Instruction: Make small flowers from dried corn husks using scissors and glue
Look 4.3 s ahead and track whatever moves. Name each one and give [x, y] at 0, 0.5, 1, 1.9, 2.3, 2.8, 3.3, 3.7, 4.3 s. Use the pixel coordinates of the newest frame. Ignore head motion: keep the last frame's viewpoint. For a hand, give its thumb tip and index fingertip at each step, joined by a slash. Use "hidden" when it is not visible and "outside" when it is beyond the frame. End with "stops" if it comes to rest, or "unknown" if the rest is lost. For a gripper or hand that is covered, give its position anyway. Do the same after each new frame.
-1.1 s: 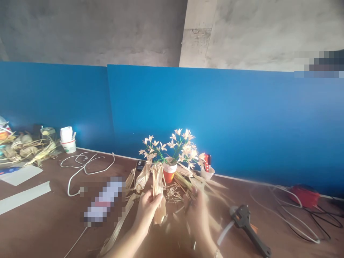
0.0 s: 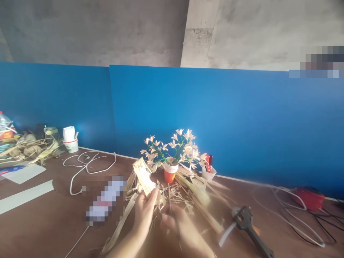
wide dried corn husk: [146, 181] [148, 183] [147, 181] [148, 177] [149, 177] [151, 176] [152, 176] [153, 177] [155, 178]
scissors: [170, 204] [165, 212] [167, 212] stops
left hand: [159, 189]/[158, 193] [160, 191]/[159, 192] [160, 189]/[161, 199] [159, 185]/[154, 201] unknown
right hand: [163, 215]/[162, 215] [154, 222]/[157, 220] [157, 216]/[160, 223] [156, 218]/[164, 227] [159, 220]/[166, 228] [167, 225]/[169, 230] [168, 225]/[170, 232] [167, 225]/[169, 231] [164, 226]/[172, 235]

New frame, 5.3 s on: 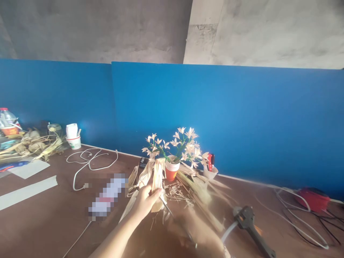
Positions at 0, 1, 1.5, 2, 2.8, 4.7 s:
wide dried corn husk: [157, 182] [154, 181] [149, 181] [147, 181] [144, 182] [144, 182]
scissors: [170, 211] [168, 214] [168, 213] [169, 212] [169, 210] [194, 198]
left hand: [162, 188]/[160, 194] [159, 185]/[159, 190] [157, 183]/[157, 185] [155, 184]/[155, 185] [157, 185]/[156, 187] [156, 183]/[155, 182]

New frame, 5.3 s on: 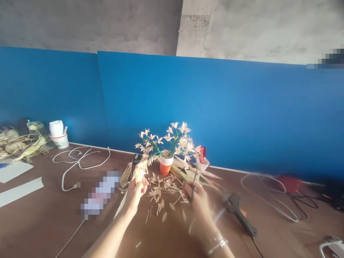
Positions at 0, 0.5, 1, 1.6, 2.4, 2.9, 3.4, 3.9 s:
wide dried corn husk: [140, 173] [160, 190] [158, 187] [156, 185] [141, 180] [150, 190] [149, 189] [149, 182]
scissors: [193, 188] [173, 205] [185, 191] [175, 191] [170, 191] [166, 191] [164, 188] [164, 203]
left hand: [146, 185]/[147, 187] [155, 196]/[151, 205] [154, 195]/[152, 203] [166, 191]/[165, 189] [151, 178]/[148, 181] [161, 187]/[160, 190] [161, 185]/[159, 187] [158, 182]/[155, 185]
right hand: [185, 183]/[186, 185] [166, 207]/[166, 202] [177, 191]/[179, 189] [164, 199]/[168, 193] unknown

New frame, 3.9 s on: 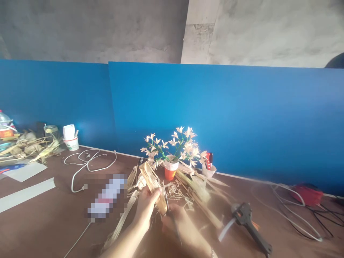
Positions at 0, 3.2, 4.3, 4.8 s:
right hand: [161, 216]/[163, 216] [168, 227]/[166, 226] [168, 230]/[166, 232] [169, 230]/[167, 230]

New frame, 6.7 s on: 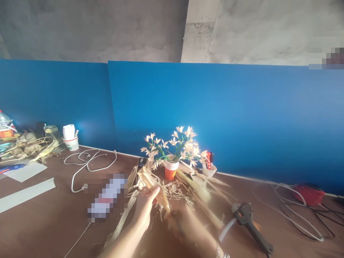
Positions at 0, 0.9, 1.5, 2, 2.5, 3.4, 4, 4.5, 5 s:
wide dried corn husk: [154, 188] [163, 193] [147, 186] [146, 192] [137, 205] stops
scissors: [172, 214] [187, 194] [187, 207] [193, 193] [198, 196] [203, 193] hidden hidden hidden
left hand: [161, 187]/[159, 192] [167, 192]/[167, 194] [147, 183]/[148, 189] [140, 188]/[144, 190] [165, 206]/[167, 209] [147, 197]/[153, 197] [165, 213]/[177, 210] [170, 204]/[176, 208] [169, 200]/[174, 201]
right hand: [170, 222]/[167, 223] [173, 202]/[176, 194] [180, 205]/[179, 200] [194, 199]/[193, 191] [199, 197]/[204, 191] [200, 195]/[203, 205] [201, 197]/[198, 195] [197, 198]/[194, 205] [200, 202]/[198, 204]

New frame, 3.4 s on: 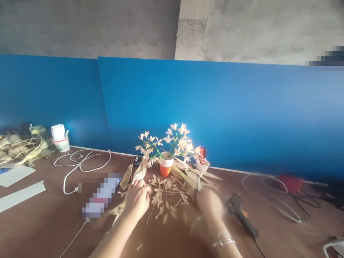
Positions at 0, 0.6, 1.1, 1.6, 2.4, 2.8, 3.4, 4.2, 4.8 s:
small cut husk petal: hidden hidden hidden [168, 195] [157, 189] [159, 190] stops
left hand: [143, 194]/[149, 194] [161, 208]/[172, 205] [166, 200]/[171, 203] [164, 196]/[170, 197] [166, 192]/[166, 194] [164, 193]/[165, 195] [164, 191]/[163, 196] stops
right hand: [194, 189]/[198, 198] [195, 191]/[193, 189] [191, 192]/[188, 199] [194, 196]/[192, 198] [170, 199]/[165, 189] [168, 198]/[161, 191] [176, 207]/[163, 186] unknown

